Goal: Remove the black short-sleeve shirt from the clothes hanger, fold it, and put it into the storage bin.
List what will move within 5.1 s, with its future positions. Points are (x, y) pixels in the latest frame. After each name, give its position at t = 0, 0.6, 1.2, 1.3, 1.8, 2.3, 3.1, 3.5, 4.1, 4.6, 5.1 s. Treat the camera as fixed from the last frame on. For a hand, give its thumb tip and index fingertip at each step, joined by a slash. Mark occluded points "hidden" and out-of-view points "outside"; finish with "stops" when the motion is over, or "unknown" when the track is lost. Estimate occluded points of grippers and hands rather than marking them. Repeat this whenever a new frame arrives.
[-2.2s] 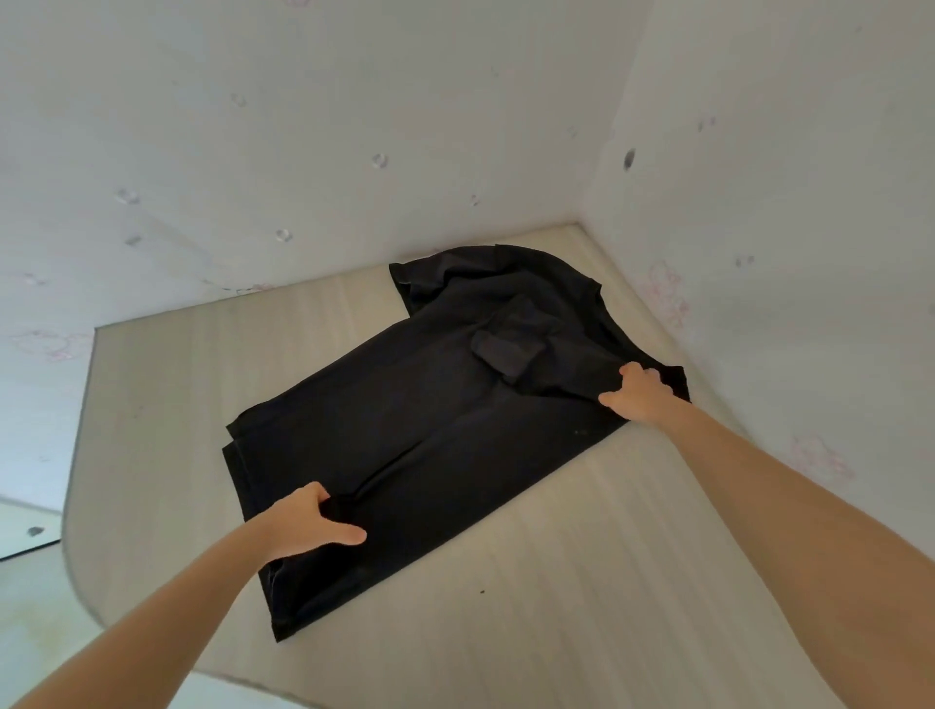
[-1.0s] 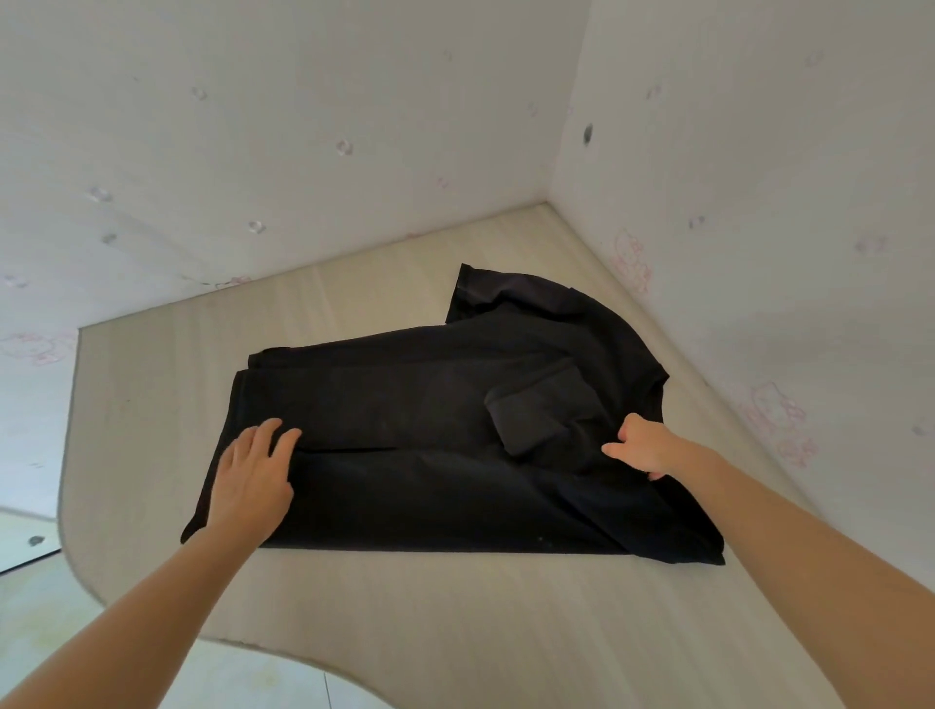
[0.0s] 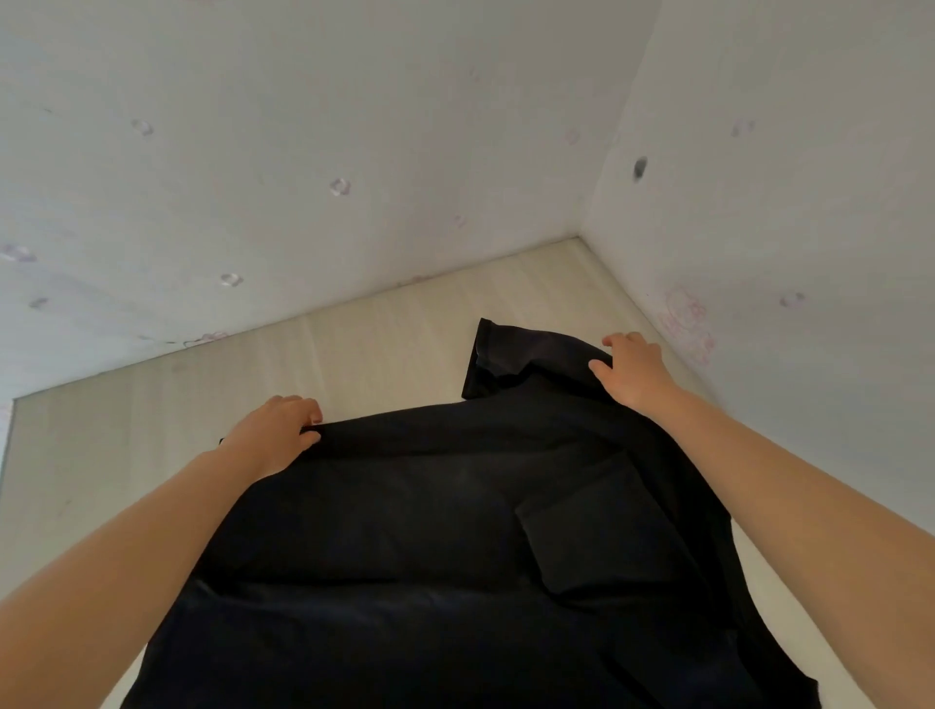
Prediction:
black short-sleeve shirt: (475, 538) (468, 509) (465, 555) (467, 555) (459, 553) (448, 579) (461, 615) (454, 647) outside (498, 595) (506, 594)
left hand: (315, 429)/(317, 418) (296, 393)/(286, 390) (274, 499)/(285, 468) (290, 503)/(307, 457) (309, 511)/(330, 464) (304, 565)/(319, 509) outside/(290, 675) outside outside (360, 686)/(358, 651) (371, 640)/(375, 633)
right hand: (592, 360)/(607, 338) (658, 299)/(647, 298) (690, 534)/(703, 563) (656, 512)/(672, 549) (668, 592)/(661, 583) (596, 580)/(624, 575) (568, 667)/(598, 640) outside outside outside outside

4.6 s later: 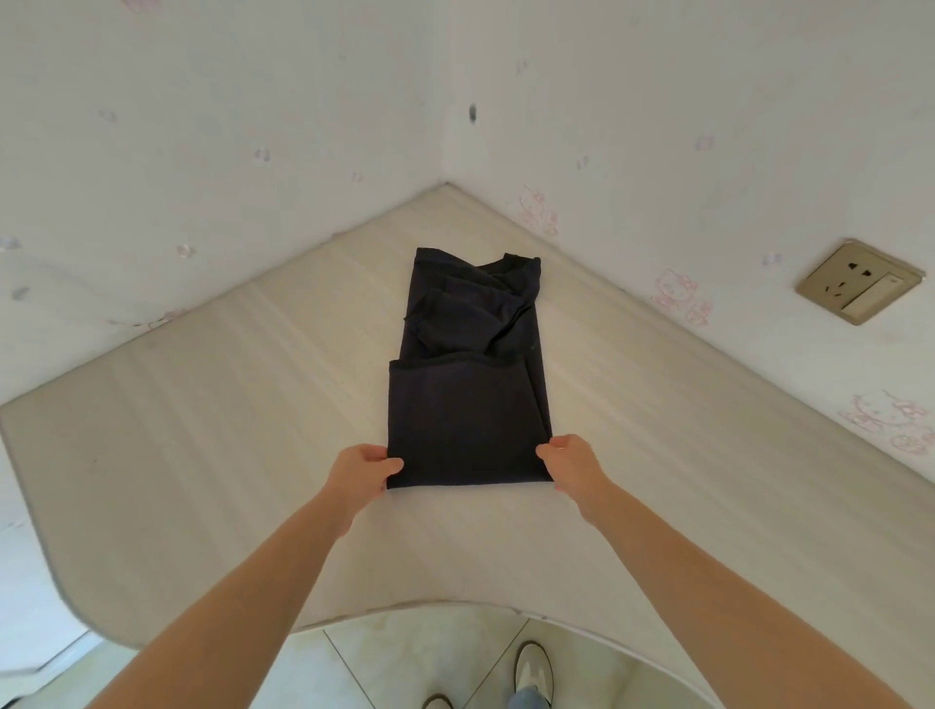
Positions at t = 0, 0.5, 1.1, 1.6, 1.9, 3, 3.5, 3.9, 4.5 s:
black short-sleeve shirt: (469, 377) (474, 377) (479, 383) (479, 409) (482, 449) (471, 414) (470, 409) (470, 441) (529, 529)
left hand: (399, 465)/(388, 460) (396, 440)/(396, 436) (410, 463)/(392, 439) (404, 474)/(411, 458) (396, 421)/(402, 428) (417, 331)/(408, 331) (421, 374)/(395, 377) (405, 401)/(401, 409) (485, 460)/(483, 451)
right hand: (542, 447)/(549, 445) (557, 442)/(557, 449) (555, 472)/(564, 473) (576, 479)/(581, 481) (592, 421)/(601, 434) (545, 352)/(548, 353) (522, 402)/(553, 407) (541, 455)/(560, 467) (637, 529)/(609, 528)

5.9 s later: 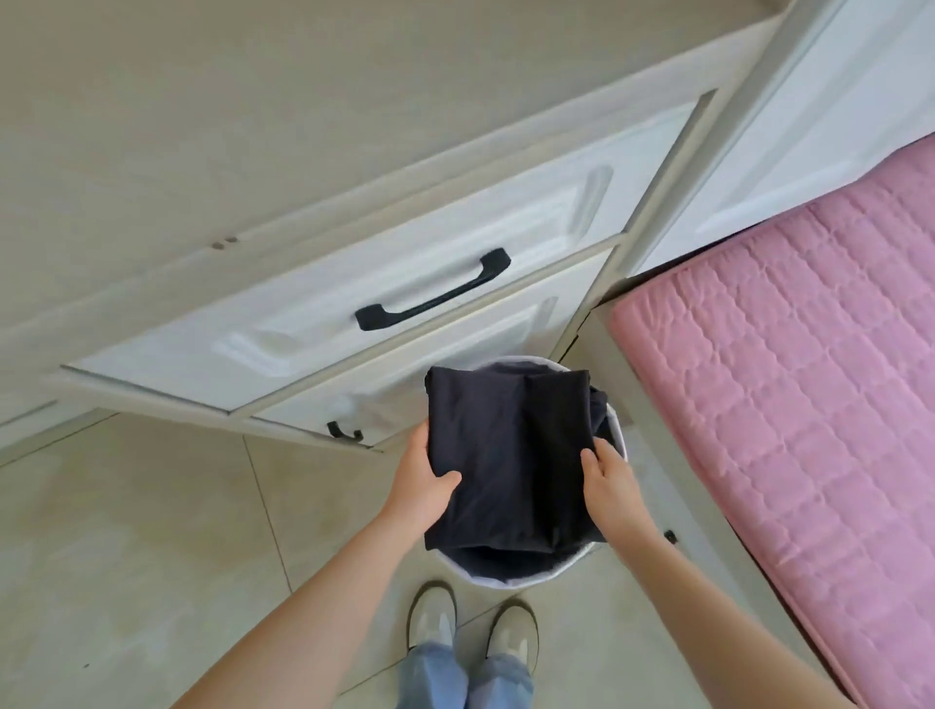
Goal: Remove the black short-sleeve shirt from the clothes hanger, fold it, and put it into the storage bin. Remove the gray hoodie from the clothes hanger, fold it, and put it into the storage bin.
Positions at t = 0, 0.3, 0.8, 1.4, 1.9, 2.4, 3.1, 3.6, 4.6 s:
black short-sleeve shirt: (511, 459) (513, 463) (514, 464) (514, 466) (535, 455) (535, 455) (535, 455) hidden hidden
left hand: (456, 474)/(444, 416) (462, 468)/(460, 420) (472, 495)/(476, 428) (457, 475)/(474, 427) (531, 483)/(534, 451) unknown
right hand: (589, 450)/(571, 457) (579, 461)/(576, 449) (568, 485)/(562, 429) (564, 483)/(569, 465) (606, 509)/(613, 472) unknown

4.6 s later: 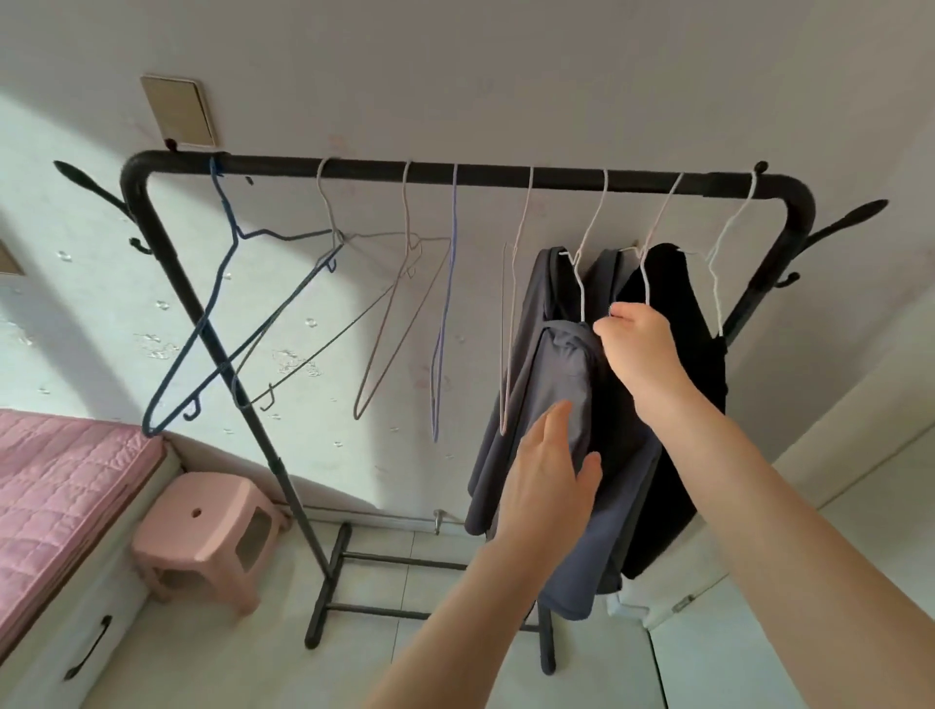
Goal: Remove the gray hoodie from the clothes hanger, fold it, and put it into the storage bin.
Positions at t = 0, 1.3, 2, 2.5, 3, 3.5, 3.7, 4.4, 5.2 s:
gray sleeveless hoodie: (538, 402) (637, 511) (598, 527) (507, 498) (503, 498) (509, 504) (503, 492) (344, 530) hidden
pale pink wire hanger: (580, 281) (735, 336) (706, 366) (625, 304) (607, 322) (606, 315) (602, 314) (602, 314) hidden
left hand: (597, 447)/(572, 394) (629, 326)/(601, 302) (578, 342)/(576, 351) (572, 378)/(562, 380) (539, 362)/(530, 373) (545, 350)/(540, 377) (524, 334)/(529, 360) (191, 440)/(230, 471) unknown
right hand: (601, 325)/(605, 304) (728, 312)/(720, 346) (763, 349)/(747, 364) (628, 239)/(613, 242) (607, 276)/(598, 280) (663, 350)/(650, 352) (670, 488)/(676, 511) (451, 618)/(435, 612) unknown

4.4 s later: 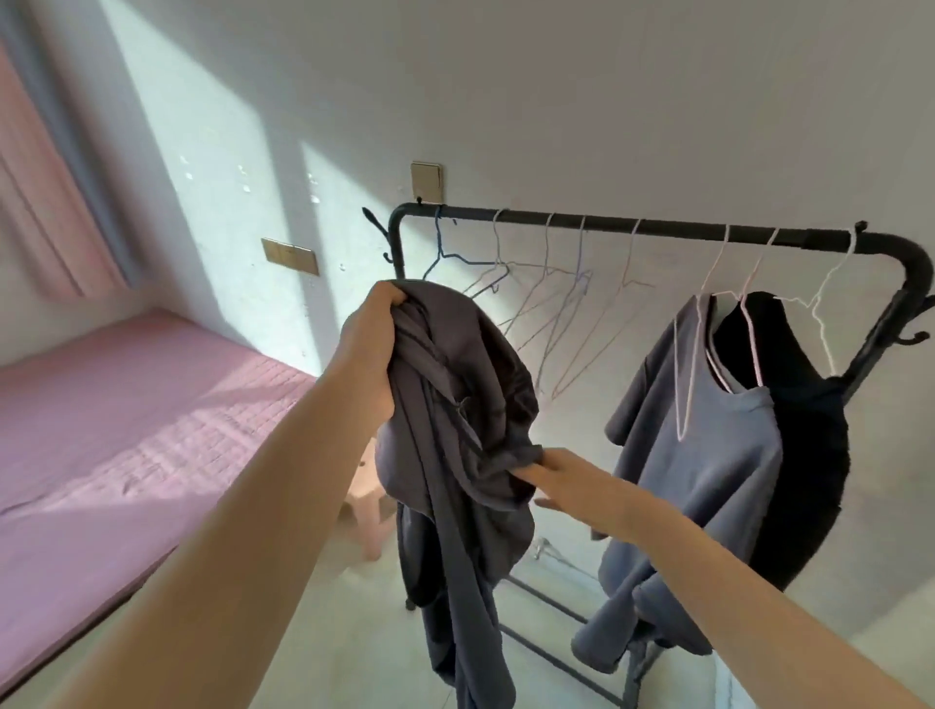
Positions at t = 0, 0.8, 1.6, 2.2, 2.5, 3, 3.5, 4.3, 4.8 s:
gray sleeveless hoodie: (456, 460) outside hidden hidden hidden hidden hidden hidden hidden
right hand: (499, 460)/(493, 470) outside unknown

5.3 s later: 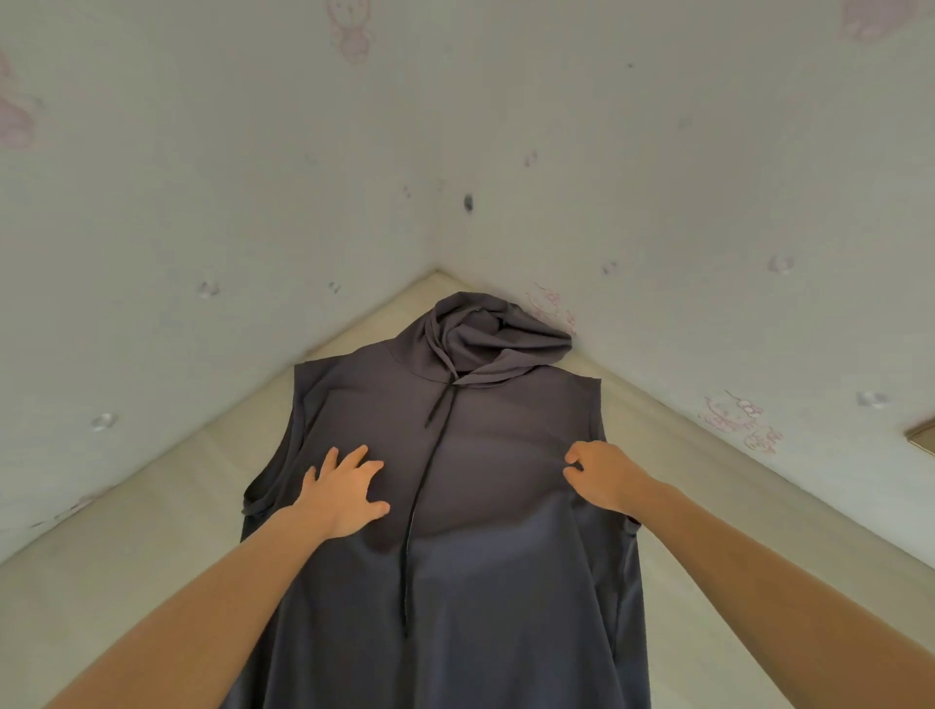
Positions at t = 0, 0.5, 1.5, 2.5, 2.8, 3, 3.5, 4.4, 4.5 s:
gray sleeveless hoodie: (446, 526) (453, 485) (441, 459) (450, 489) (464, 504) (454, 542) (466, 625) (408, 640) (390, 657)
left hand: (388, 500)/(382, 452) (405, 386)/(401, 363) (409, 368)/(423, 354) (419, 403)/(403, 336) (444, 417)/(450, 372) (495, 488)/(499, 443) outside/(577, 647) outside outside
right hand: (573, 465)/(577, 472) (576, 374)/(579, 380) (533, 391)/(514, 384) (529, 411)/(549, 373) (604, 386)/(622, 389) (606, 396)/(613, 400) (623, 415)/(630, 419) (584, 378)/(584, 371) (561, 356)/(560, 345)

